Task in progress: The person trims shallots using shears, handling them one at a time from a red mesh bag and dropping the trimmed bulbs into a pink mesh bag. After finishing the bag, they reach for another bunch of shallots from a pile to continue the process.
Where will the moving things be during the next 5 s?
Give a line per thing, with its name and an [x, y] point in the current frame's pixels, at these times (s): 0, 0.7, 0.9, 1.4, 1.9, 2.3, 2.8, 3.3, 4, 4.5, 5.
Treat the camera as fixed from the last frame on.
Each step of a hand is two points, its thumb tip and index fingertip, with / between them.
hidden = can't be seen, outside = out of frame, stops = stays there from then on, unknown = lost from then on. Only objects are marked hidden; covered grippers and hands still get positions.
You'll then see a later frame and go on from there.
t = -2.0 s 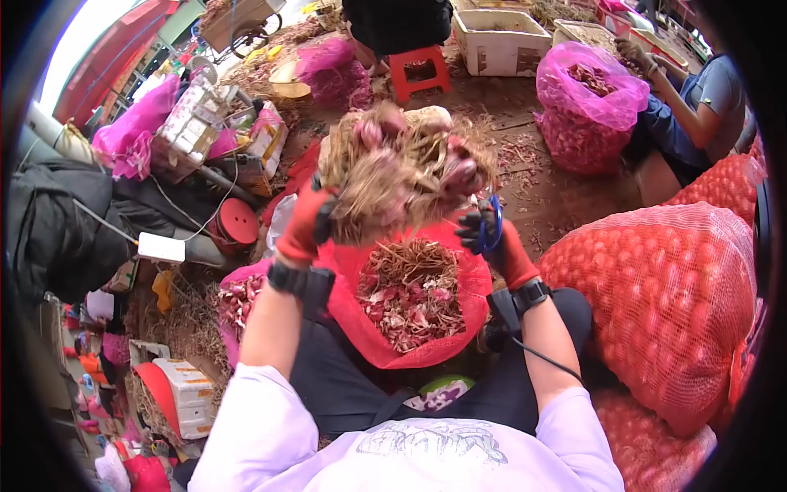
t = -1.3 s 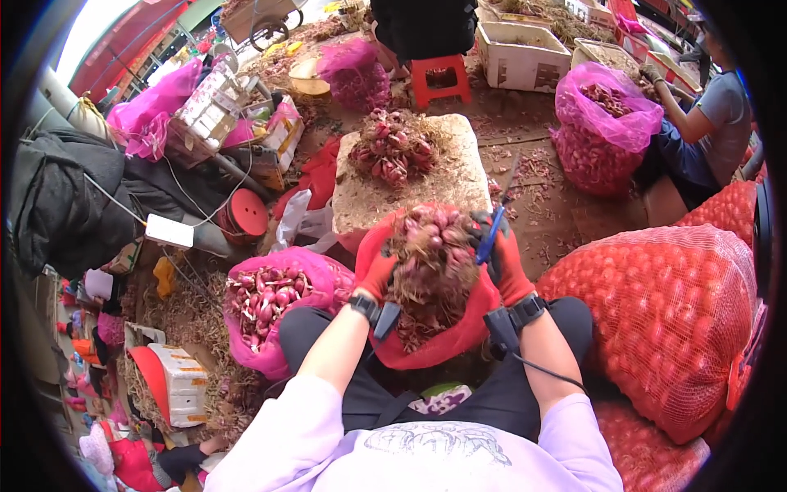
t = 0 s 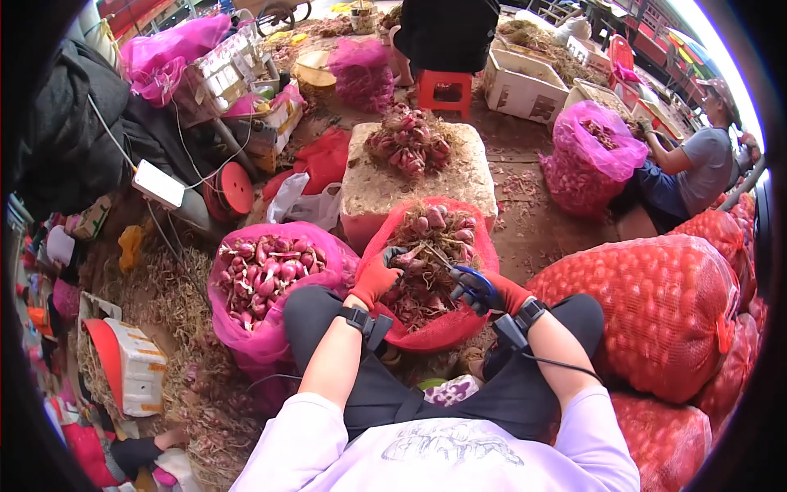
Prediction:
blue-handled shears: [457, 272] [457, 268] [452, 272] [458, 274] [464, 271] [438, 267] [465, 259] [466, 287] [435, 309] stops
single shallot: [401, 258] [411, 258] [411, 260] [407, 261] [397, 259] [417, 280] [404, 273] [396, 279] stops
left hand: [403, 268]/[404, 251] [414, 271]/[411, 256] [411, 271]/[409, 257] [411, 263]/[407, 248] [402, 259]/[401, 250] [428, 291]/[422, 278] [408, 272]/[405, 267] [393, 277]/[394, 272] [400, 289]/[397, 271] stops
right hand: [461, 271]/[455, 291] [457, 275]/[454, 284] [447, 277]/[448, 289] [455, 289]/[450, 288] [463, 279]/[464, 294] [429, 273]/[437, 273] [447, 266]/[442, 264] [451, 299]/[459, 302] [430, 322]/[447, 322] [435, 320]/[450, 315] [435, 318]/[449, 321]

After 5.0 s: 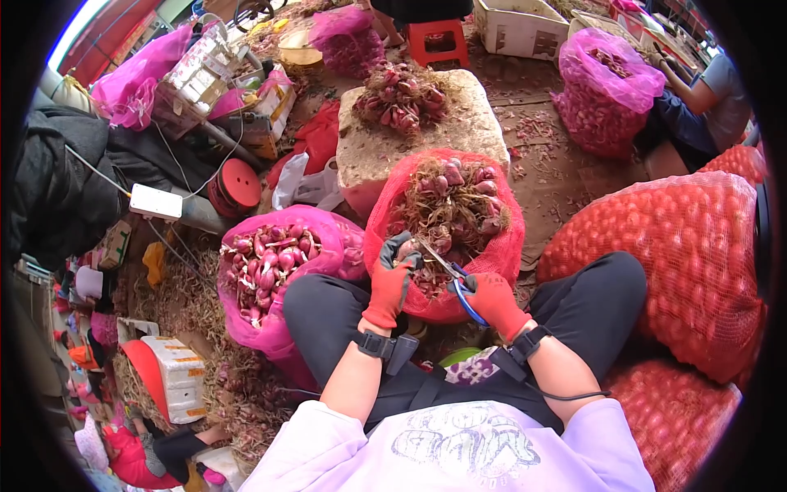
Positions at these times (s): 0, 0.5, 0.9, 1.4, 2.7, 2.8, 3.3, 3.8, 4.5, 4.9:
blue-handled shears: [455, 276] [457, 271] [455, 271] [467, 278] [455, 279] [456, 277] [456, 275] [452, 275] [463, 237] [456, 231]
single shallot: [407, 250] [417, 253] [415, 251] [401, 248] [401, 233] [400, 232] [402, 235] [407, 242] [435, 256] [424, 255]
left hand: [411, 255]/[406, 235] [408, 243]/[420, 254] [408, 238]/[419, 246] [379, 232]/[399, 247] [400, 235]/[402, 223] [401, 239]/[402, 222] [403, 241]/[404, 227] [408, 246]/[405, 230] [437, 269]/[438, 245] [424, 259]/[428, 254]
right hand: [451, 288]/[468, 289] [454, 280]/[471, 278] [449, 278]/[448, 297] [464, 293]/[475, 294] [452, 298]/[470, 299] [451, 297]/[470, 295] [455, 288]/[474, 292] [452, 284]/[466, 291] [449, 253]/[455, 244] [443, 241]/[438, 245]

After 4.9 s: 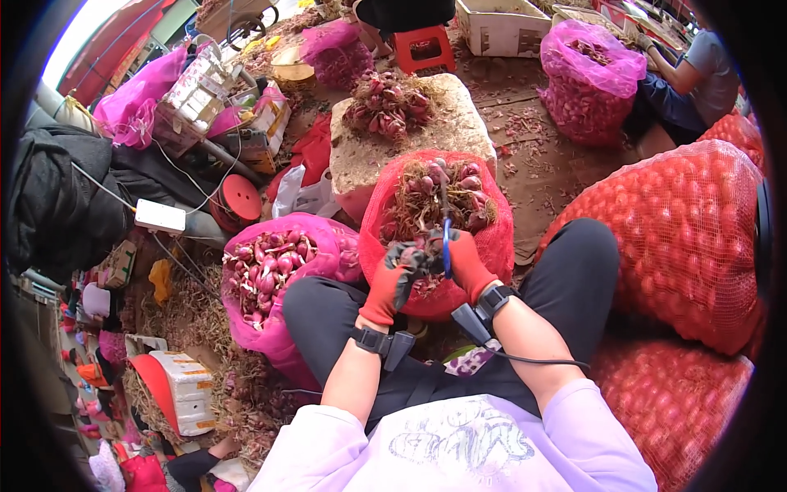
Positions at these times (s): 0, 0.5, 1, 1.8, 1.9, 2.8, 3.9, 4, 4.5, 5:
blue-handled shears: [446, 228] [462, 254] [445, 268] [446, 269] [452, 269] [451, 242] [458, 224] [454, 228] [468, 221] [444, 235]
single shallot: [416, 252] [385, 237] [396, 246] [403, 253] [407, 252] [415, 246] [431, 240] [430, 243] [427, 254] [425, 255]
left hand: [416, 256]/[420, 251] [372, 235]/[380, 231] [391, 249]/[397, 238] [400, 253]/[406, 243] [407, 254]/[410, 241] [410, 246]/[420, 244] [413, 250]/[413, 240] [416, 250]/[416, 236] [422, 261]/[423, 255] [426, 251]/[433, 241]
right hand: [434, 238]/[430, 242] [451, 275]/[471, 270] [436, 288]/[459, 274] [443, 286]/[462, 279] [448, 284]/[466, 280] [431, 264]/[432, 259] [442, 227]/[436, 239] [438, 236]/[434, 248] [454, 232]/[450, 234] [438, 255]/[432, 256]

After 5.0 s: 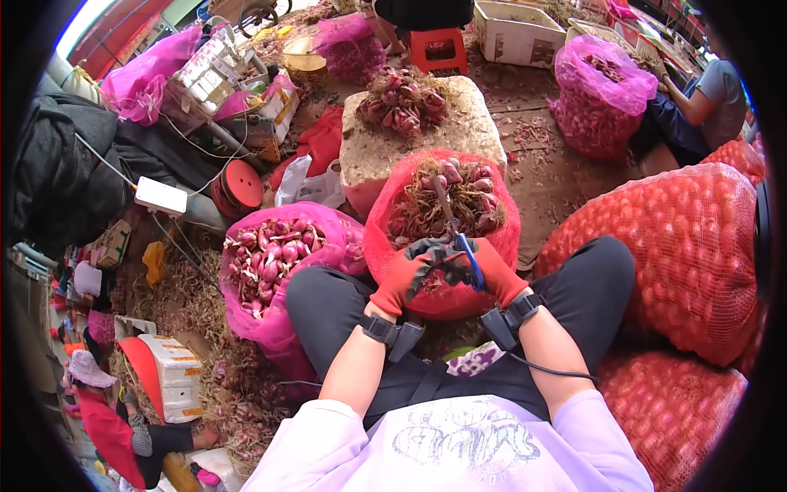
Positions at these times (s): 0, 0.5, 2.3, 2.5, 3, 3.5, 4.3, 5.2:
blue-handled shears: [457, 234] [465, 236] [466, 239] [479, 229] [474, 231] [473, 232] [468, 245] [479, 220]
single shallot: [437, 252] [419, 232] hidden hidden hidden hidden hidden hidden
single shallot: hidden hidden hidden hidden hidden hidden [405, 219] [441, 238]
left hand: [438, 248]/[445, 239] [413, 237]/[424, 231] [375, 235]/[375, 224] [416, 260]/[411, 243] [446, 251]/[432, 225] [448, 247]/[427, 217] [409, 232]/[406, 217] [429, 234]/[451, 232]
right hand: [450, 253]/[444, 253] [452, 253]/[463, 247] [464, 252]/[482, 254] [472, 242]/[489, 246] [471, 242]/[486, 246] [468, 243]/[484, 247] [463, 245]/[470, 279] [466, 232]/[457, 237]

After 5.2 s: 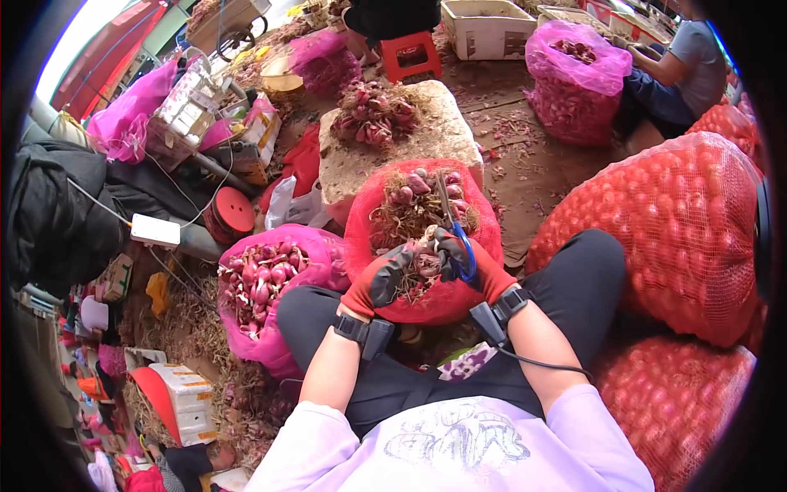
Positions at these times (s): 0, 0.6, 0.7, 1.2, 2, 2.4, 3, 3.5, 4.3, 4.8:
single shallot: [417, 247] [410, 243] [414, 242] [409, 241] [417, 246] [402, 242] [409, 248] [414, 249] [403, 247] [398, 247]
right hand: [442, 238]/[434, 244] [446, 236]/[444, 238] [444, 236]/[442, 237] [441, 230]/[434, 232] [435, 250]/[435, 252] [433, 255]/[429, 250] [432, 249]/[429, 251] [438, 241]/[434, 245] [440, 239]/[434, 242] [448, 231]/[439, 239]

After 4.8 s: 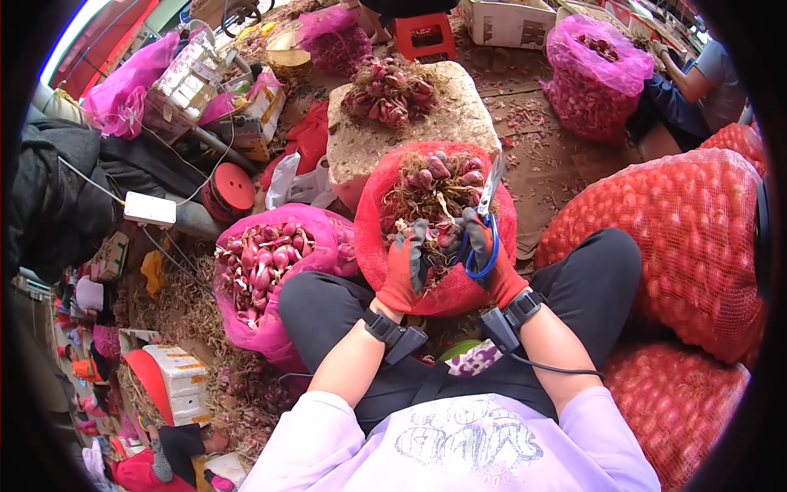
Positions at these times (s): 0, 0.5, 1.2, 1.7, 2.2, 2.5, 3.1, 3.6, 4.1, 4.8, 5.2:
blue-handled shears: [483, 213] [460, 227] [443, 269] [455, 263] [452, 261] [453, 259] [452, 258] [466, 236] [465, 233] [468, 230] [480, 223]
single shallot: [411, 234] [411, 229] [406, 228] [421, 228] [404, 214] [419, 223] [416, 226] [440, 250] [439, 247] [441, 246] [447, 243]
left hand: [431, 241]/[432, 224] [394, 218]/[410, 217] [396, 227]/[402, 221] [410, 231]/[413, 219] [389, 222]/[395, 208] [403, 227]/[412, 215] [405, 226]/[414, 219] [431, 248]/[439, 242] [427, 249]/[430, 240] [436, 247]/[441, 252] [429, 240]/[436, 250]
right hand: [466, 220]/[455, 227] [456, 243]/[460, 237] [434, 281]/[444, 296] [441, 269]/[451, 287] [440, 265]/[447, 287] [440, 272]/[453, 273] [442, 271]/[462, 277] [446, 256]/[444, 251] [449, 251]/[452, 251] [450, 245]/[454, 247] [461, 240]/[454, 240]

